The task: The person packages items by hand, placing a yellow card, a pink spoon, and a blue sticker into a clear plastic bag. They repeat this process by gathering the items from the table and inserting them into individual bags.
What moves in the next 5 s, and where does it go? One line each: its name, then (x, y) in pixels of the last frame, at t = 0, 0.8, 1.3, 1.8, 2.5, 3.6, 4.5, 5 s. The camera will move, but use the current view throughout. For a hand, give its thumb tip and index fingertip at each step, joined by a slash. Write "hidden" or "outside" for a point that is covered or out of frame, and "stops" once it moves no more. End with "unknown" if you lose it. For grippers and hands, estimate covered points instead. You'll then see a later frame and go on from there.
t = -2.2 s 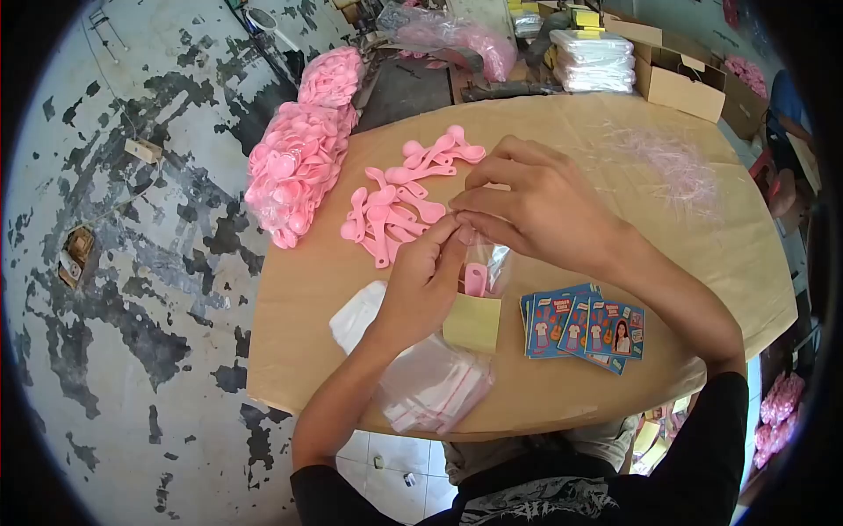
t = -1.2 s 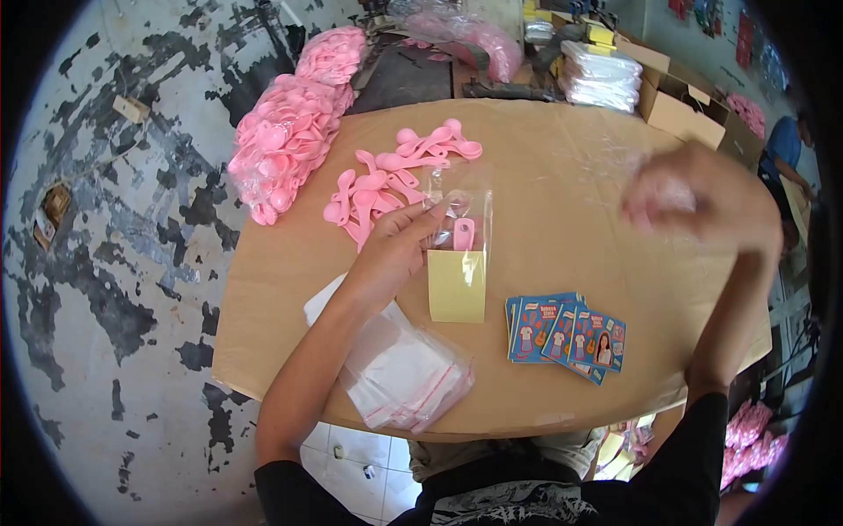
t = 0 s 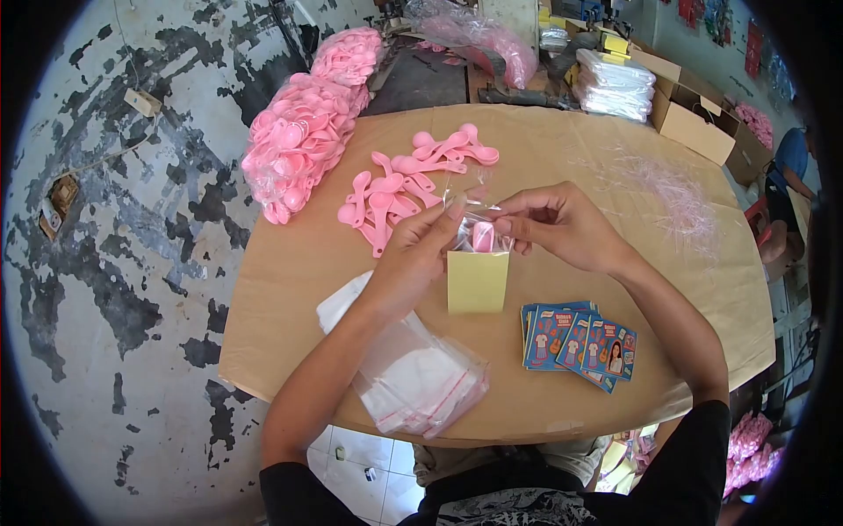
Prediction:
clear packet with card and pink spoon: (477, 263) (485, 270) (617, 355) hidden hidden hidden hidden hidden
clear plastic bag: hidden hidden hidden (405, 362) (515, 413) (477, 362) (521, 383) (464, 417)
blue sticker card with yellow back: hidden hidden hidden hidden hidden (560, 361) (535, 383) (464, 417)
left hand: (462, 208)/(483, 199) (458, 245)/(449, 241) (385, 293)/(391, 260) (406, 415)/(410, 396) (463, 414)/(489, 368) (497, 372)/(483, 337) (518, 397)/(523, 344) (441, 416)/(462, 350)
right hand: (505, 231)/(491, 225) (533, 222)/(517, 222) (632, 315)/(599, 277) (437, 352)/(458, 341) (539, 406)/(519, 394) (579, 374)/(564, 363) (564, 399)/(550, 383) (507, 404)/(491, 390)

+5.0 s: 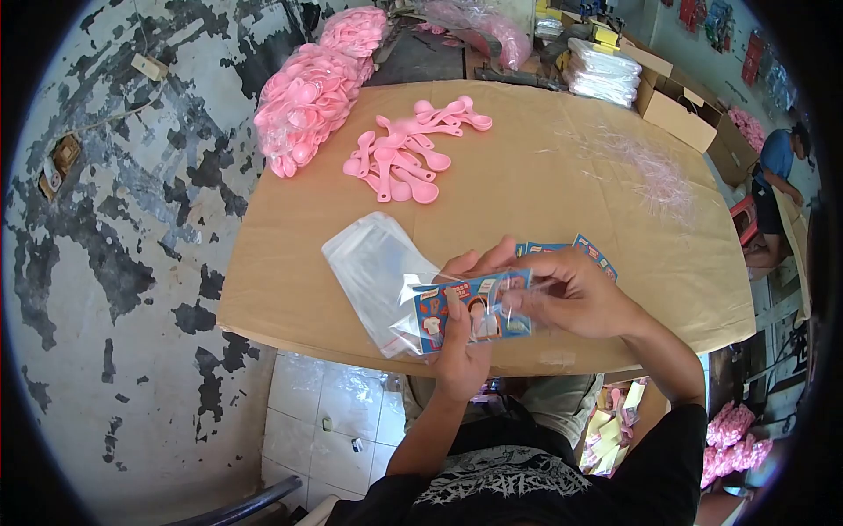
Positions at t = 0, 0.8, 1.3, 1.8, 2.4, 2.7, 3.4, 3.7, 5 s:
clear plastic bag: (472, 310) (381, 342) (353, 296) (391, 298) (454, 284) (480, 288) (480, 290) (483, 282) (517, 270)
blue sticker card with yellow back: (472, 310) (365, 351) (318, 322) (349, 329) (422, 308) (458, 299) (439, 309) (446, 313) (472, 285)
pink plastic spoon: hidden hidden hidden (527, 174) (602, 165) (566, 233) (570, 233) (555, 240) (591, 253)
left hand: (454, 302)/(470, 245) (455, 347)/(385, 301) (379, 290)/(326, 267) (421, 294)/(367, 269) (438, 286)/(415, 256) (464, 292)/(455, 253) (490, 277)/(438, 254) (501, 265)/(445, 259) (478, 276)/(462, 238)
right hand: (509, 299)/(494, 291) (485, 292)/(474, 299) (433, 163)/(442, 153) (513, 210)/(486, 184) (608, 156)/(581, 177) (583, 236)/(557, 235) (577, 213)/(569, 209) (568, 244)/(558, 225) (597, 256)/(585, 255)

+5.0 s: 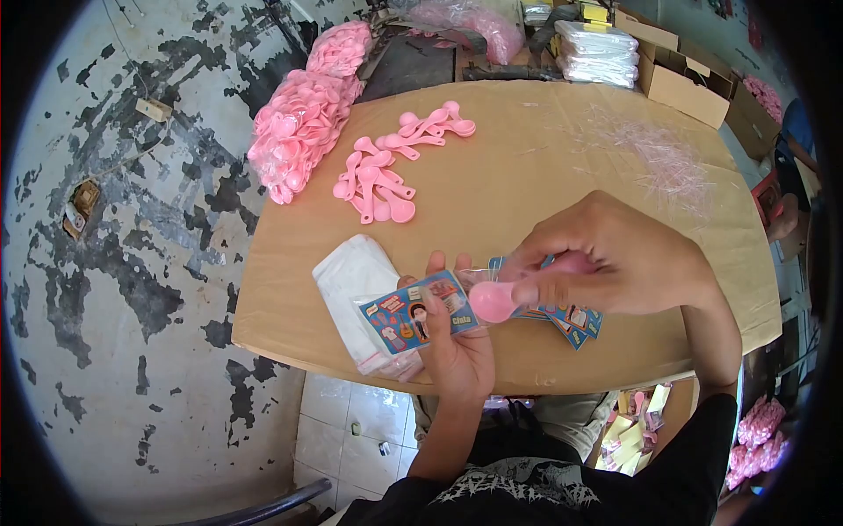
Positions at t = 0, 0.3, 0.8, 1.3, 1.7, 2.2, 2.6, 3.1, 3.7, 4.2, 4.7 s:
clear plastic bag: (450, 301) (461, 287) (562, 160) (432, 218) (441, 197) (444, 234) (450, 234) (448, 207) (437, 212) (444, 215) (448, 219)
blue sticker card with yellow back: (419, 313) (432, 304) (542, 175) (443, 252) (447, 223) (439, 257) (440, 258) (450, 228) (435, 229) (443, 225) (446, 227)
pink plastic spoon: (527, 284) (522, 266) (566, 196) (434, 206) (448, 177) (457, 215) (463, 223) (461, 188) (453, 188) stops
left hand: (419, 306)/(412, 265) (449, 324)/(441, 275) (478, 310)/(436, 181) (450, 244)/(488, 181) (414, 170)/(434, 151) (425, 179)/(436, 150) (433, 191)/(445, 161) (426, 172)/(449, 169) (421, 165)/(446, 155) (424, 183)/(441, 175) (430, 203)/(423, 196)
right hand: (529, 289)/(525, 284) (530, 252)/(525, 247) (629, 122)/(622, 115) (461, 143)/(434, 111) (462, 143)/(459, 142) (453, 162)/(451, 142) (464, 153)/(472, 148) (588, 115)/(584, 109) (461, 187)/(459, 185) (475, 183)/(455, 178) (485, 179)/(465, 180)

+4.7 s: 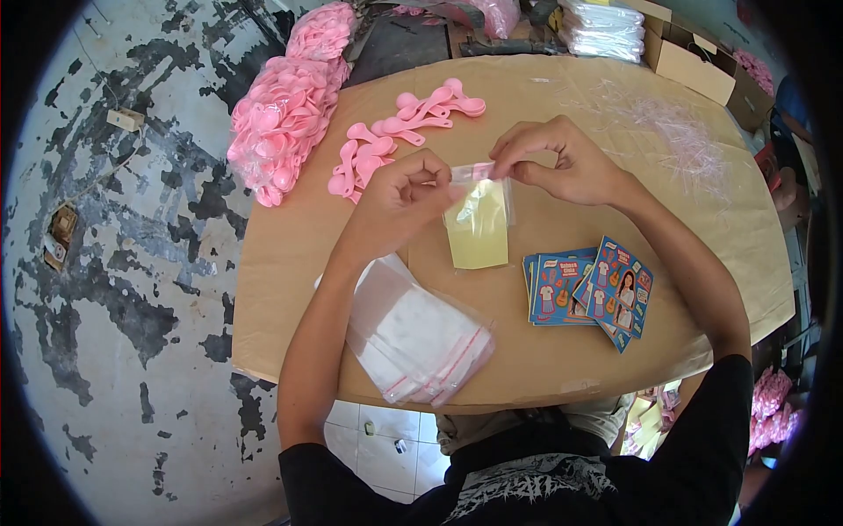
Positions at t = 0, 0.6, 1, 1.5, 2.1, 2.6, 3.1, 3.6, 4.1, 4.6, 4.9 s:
clear plastic bag: (478, 216) (685, 375) hidden hidden hidden hidden hidden hidden hidden hidden hidden
blue sticker card with yellow back: (477, 226) (690, 385) hidden hidden hidden hidden hidden hidden hidden hidden hidden
clear plastic bag: hidden hidden (403, 328) (473, 253) (488, 360) (482, 358) (497, 358) (505, 377) (416, 460) (321, 355) (321, 359)
blue sticker card with yellow back: hidden hidden hidden (622, 333) (622, 278) (584, 337) (534, 363) (510, 382) (376, 474) (287, 372) (287, 380)
pink plastic spoon: hidden hidden hidden hidden hidden hidden hidden hidden hidden (414, 124) (440, 263)
left hand: (455, 198)/(447, 190) (357, 325)/(362, 297) (405, 372)/(409, 356) (423, 386)/(424, 366) (484, 368)/(466, 327) (470, 362)/(453, 312) (506, 362)/(512, 326) (533, 393)/(504, 321) (446, 464)/(382, 407) (313, 365)/(278, 331) (304, 368)/(280, 336)
right hand: (519, 166)/(496, 168) (711, 332)/(683, 306) (437, 313)/(460, 306) (503, 227)/(483, 228) (638, 271)/(631, 265) (604, 345)/(593, 333) (570, 368)/(553, 348) (542, 392)/(537, 368) (476, 414)/(480, 389) (427, 130)/(424, 117) (475, 254)/(463, 258)

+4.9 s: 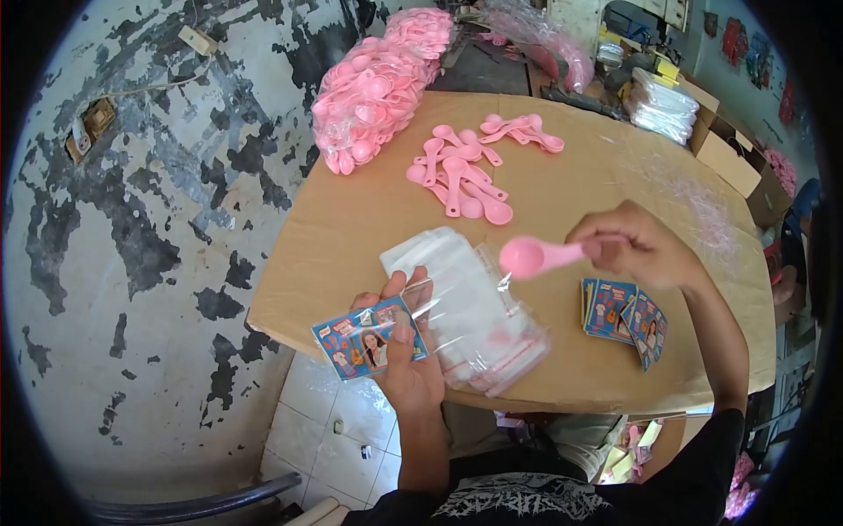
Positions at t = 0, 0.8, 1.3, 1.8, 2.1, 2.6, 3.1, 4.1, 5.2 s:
clear plastic bag: (415, 322) (611, 341) (605, 372) (595, 381) (609, 371) (615, 292) (620, 290) (605, 301) hidden
blue sticker card with yellow back: (370, 338) (525, 385) (609, 400) (593, 404) (615, 398) (612, 327) (619, 312) (601, 314) hidden
pink plastic spoon: (556, 254) (615, 348) (596, 370) (594, 367) (595, 368) (614, 269) (619, 266) (606, 265) hidden
left hand: (396, 328)/(369, 290) (612, 361)/(580, 300) (572, 349)/(582, 320) (578, 343)/(578, 319) (580, 334)/(579, 296) (616, 218)/(619, 198) (617, 240)/(618, 230) (596, 287)/(595, 269) (465, 358)/(474, 334)
right hand: (589, 251)/(573, 254) (649, 312)/(655, 319) (618, 309)/(610, 293) (609, 336)/(618, 315) (686, 267)/(685, 260) (690, 231)/(672, 219) (639, 264)/(624, 250) (656, 267)/(648, 256) (515, 300)/(532, 300)

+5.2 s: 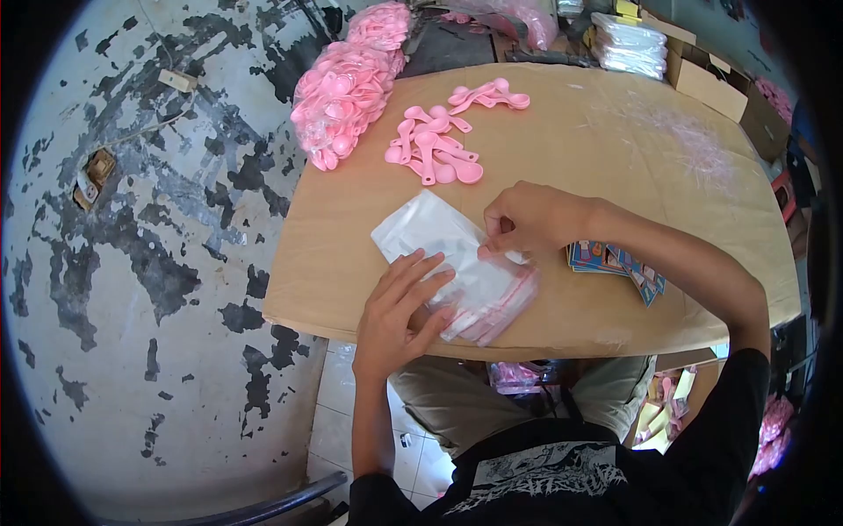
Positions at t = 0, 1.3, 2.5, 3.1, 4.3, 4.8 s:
clear plastic bag: (458, 263) (537, 264) (558, 272) (558, 320) (560, 305) (557, 323)
blue sticker card with yellow back: hidden (649, 229) (563, 273) (535, 349) (528, 338) (527, 351)
pile of loose pink spoons: (441, 137) (441, 137) (441, 137) (441, 137) (511, 196) (550, 200)
left hand: (449, 310)/(452, 284) (543, 251)/(539, 228) (535, 273)/(520, 226) (594, 318)/(556, 303) (585, 320)/(538, 301) (575, 335)/(541, 313)
right hand: (488, 247)/(509, 245) (662, 227)/(649, 224) (591, 278)/(574, 262) (510, 96)/(515, 82) (454, 175)/(452, 173) (519, 115)/(519, 118)

